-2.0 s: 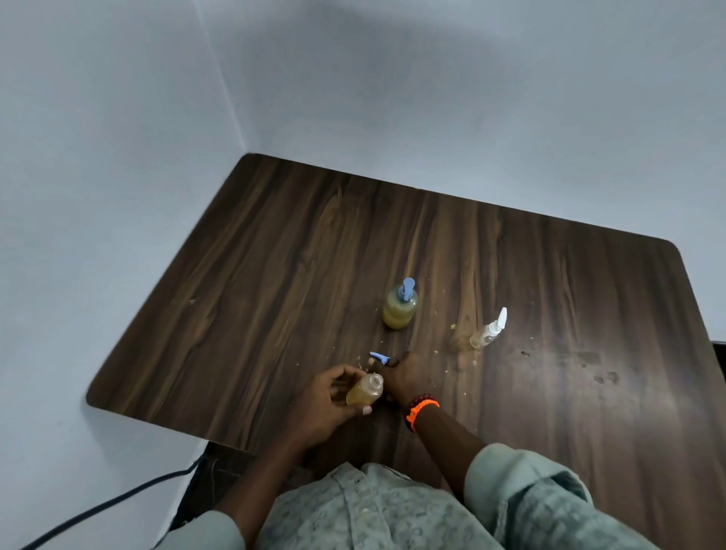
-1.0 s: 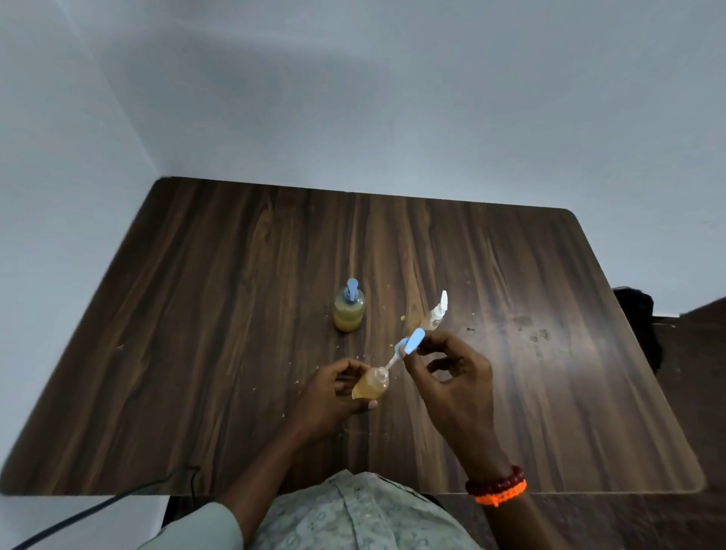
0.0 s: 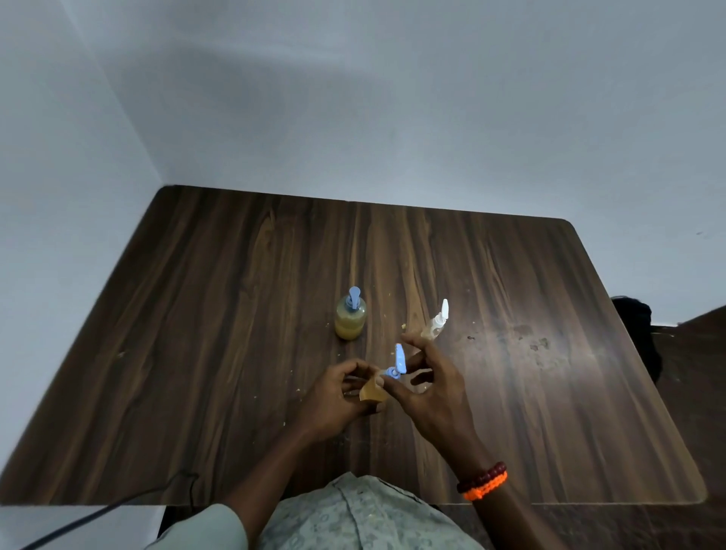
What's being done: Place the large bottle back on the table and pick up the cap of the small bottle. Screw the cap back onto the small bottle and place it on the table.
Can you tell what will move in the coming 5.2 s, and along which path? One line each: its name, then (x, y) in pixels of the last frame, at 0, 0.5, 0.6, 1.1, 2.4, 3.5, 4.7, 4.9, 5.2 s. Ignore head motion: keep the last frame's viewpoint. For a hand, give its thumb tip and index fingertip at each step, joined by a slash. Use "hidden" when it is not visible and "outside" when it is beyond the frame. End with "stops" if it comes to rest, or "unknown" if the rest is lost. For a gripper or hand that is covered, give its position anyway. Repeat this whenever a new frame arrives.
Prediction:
small bottle of amber liquid: (372, 390) (373, 388) (375, 385) (374, 390) (394, 325) stops
blue pump cap: (397, 364) (401, 368) (397, 367) (396, 372) (401, 311) stops
small clear bottle: (429, 333) (429, 333) (429, 333) (429, 333) hidden (444, 333) (401, 424) (397, 422) (403, 418)
white pump cap: (440, 316) (440, 316) (440, 316) (440, 316) (440, 316) (445, 315) (401, 382) (400, 382) (403, 376)
left hand: (384, 404)/(381, 375) (382, 404)/(381, 376) (381, 405)/(379, 376) (383, 406)/(384, 375) (397, 320)/(396, 316) (431, 343)/(425, 329) (401, 386)/(400, 370) (409, 390)/(392, 372) (401, 383)/(401, 368)
right hand: (381, 380)/(402, 335) (380, 382)/(423, 318) (385, 380)/(420, 320) (380, 381)/(396, 354) (407, 325)/(397, 313) (429, 344)/(427, 340) (383, 417)/(378, 419) (381, 418)/(379, 415) (387, 412)/(382, 413)

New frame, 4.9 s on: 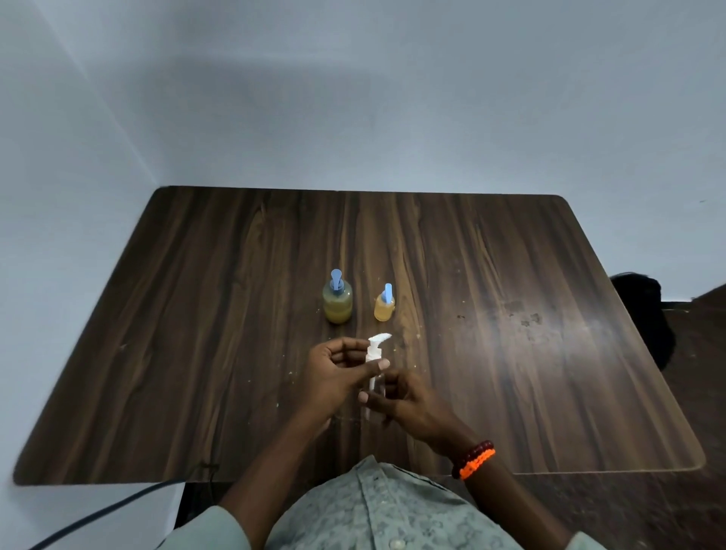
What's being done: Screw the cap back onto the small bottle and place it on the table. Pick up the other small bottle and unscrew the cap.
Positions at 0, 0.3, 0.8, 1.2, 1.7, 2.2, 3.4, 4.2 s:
small clear bottle: (374, 392) (381, 389) (388, 385) (388, 380) (393, 377) (395, 377) (412, 372) (414, 375)
white pump cap: (374, 354) (378, 349) (383, 346) (381, 338) (340, 367) (342, 377) (359, 417) (359, 417)
large bottle with blue pump: (337, 301) (337, 301) (337, 301) (337, 301) (337, 301) (337, 301) (337, 312) (358, 427)
left hand: (386, 363)/(371, 347) (380, 357)/(381, 343) (387, 357)/(390, 348) (388, 346)/(374, 338) (349, 371)/(339, 374) (352, 383)/(334, 383) (365, 330)/(344, 309) (380, 389)/(379, 401)
right hand: (361, 391)/(360, 389) (366, 385)/(363, 387) (371, 383)/(370, 381) (372, 387)/(369, 380) (380, 387)/(379, 386) (382, 386)/(381, 383) (400, 382)/(400, 385) (400, 386)/(399, 382)

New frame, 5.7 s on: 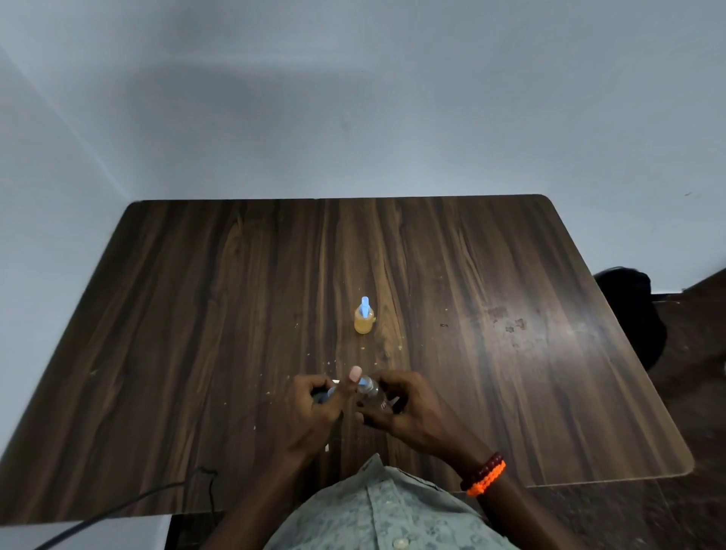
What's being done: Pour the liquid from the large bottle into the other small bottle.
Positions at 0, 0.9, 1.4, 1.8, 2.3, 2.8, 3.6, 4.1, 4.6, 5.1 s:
right hand: (358, 408)/(356, 394) (360, 400)/(357, 383) stops

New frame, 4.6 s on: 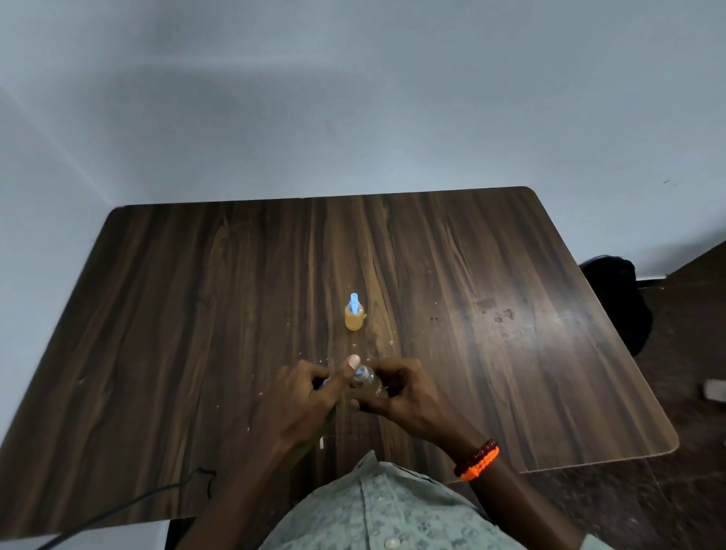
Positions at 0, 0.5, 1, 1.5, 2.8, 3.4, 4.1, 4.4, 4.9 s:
left hand: (353, 359)/(332, 412) (348, 364)/(337, 407) (350, 361)/(343, 400) (351, 361)/(343, 395) (346, 361)/(334, 399) (344, 362)/(335, 406) stops

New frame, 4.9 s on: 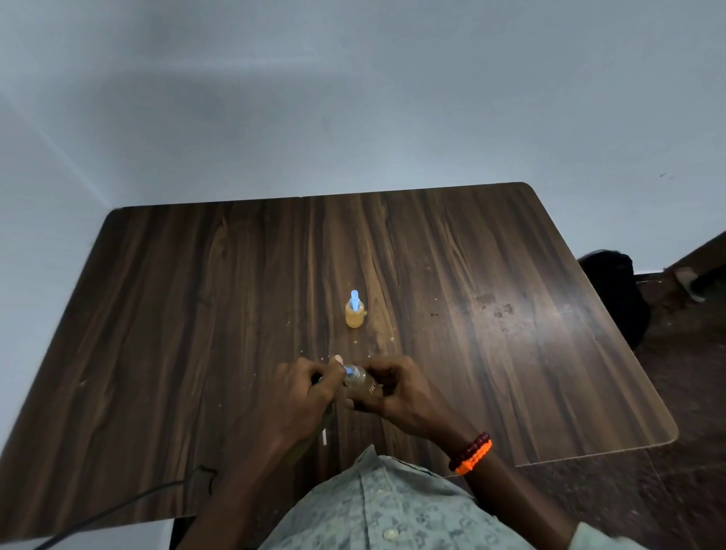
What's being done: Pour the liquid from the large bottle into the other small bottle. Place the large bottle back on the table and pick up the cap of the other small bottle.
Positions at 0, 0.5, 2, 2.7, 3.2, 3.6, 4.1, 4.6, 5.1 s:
small clear bottle: (360, 381) (361, 382) (355, 386) (354, 387) (353, 384) (353, 383) (352, 382) (363, 372) (374, 358)
large bottle with blue pump: (316, 381) (319, 385) (313, 380) (311, 379) (306, 380) (307, 382) (314, 394) (289, 328) (289, 298)
left hand: (345, 355)/(336, 402) (351, 357)/(335, 410) (338, 361)/(331, 401) (335, 361)/(337, 402) (337, 358)/(344, 392) (341, 363)/(343, 402) (334, 418)/(336, 392) (308, 355)/(305, 346) (318, 342)/(311, 322)
right hand: (348, 394)/(345, 377) (349, 395)/(344, 379) (342, 397)/(339, 376) (343, 399)/(338, 376) (343, 397)/(338, 376) (343, 397)/(338, 374) (342, 394)/(339, 371) (347, 383)/(355, 371) (356, 370)/(357, 344)

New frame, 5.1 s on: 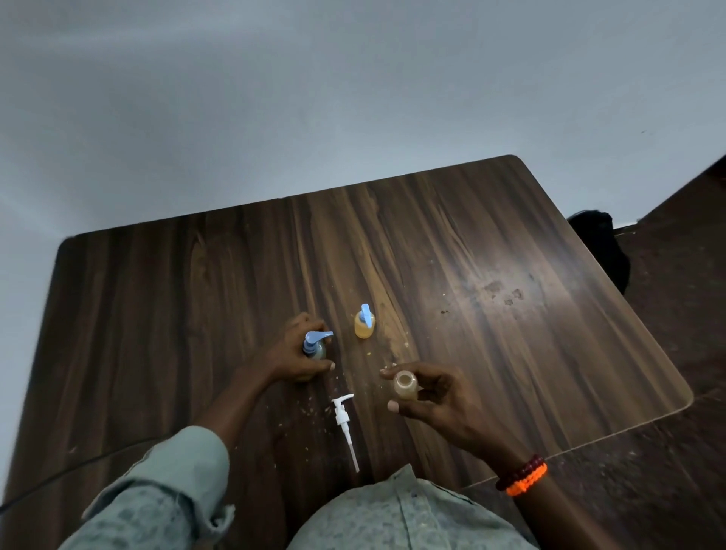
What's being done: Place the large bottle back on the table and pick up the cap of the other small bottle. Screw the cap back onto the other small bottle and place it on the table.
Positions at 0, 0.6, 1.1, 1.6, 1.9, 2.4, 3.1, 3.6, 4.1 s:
small clear bottle: (406, 386) (402, 388) (407, 399) (415, 427) (409, 437) (392, 446) (393, 438) stops
white pump cap: (343, 416) (343, 416) (343, 416) (344, 419) (344, 408) (328, 393) (359, 414) (359, 416) (375, 422)
large bottle with blue pump: (313, 348) (297, 350) (297, 356) (294, 370) stops
left hand: (335, 368)/(323, 346) (305, 369)/(305, 326) (283, 365)/(285, 337) (357, 406)/(338, 429) (351, 397)/(340, 413) (337, 379)/(331, 374) (368, 400)/(354, 389) (368, 403)/(353, 384) (385, 413)/(373, 396)
right hand: (390, 402)/(385, 372) (387, 404)/(383, 375) (392, 416)/(387, 384) (402, 446)/(394, 411) (396, 457)/(389, 426) (381, 466)/(380, 441) (381, 458)/(376, 427) stops

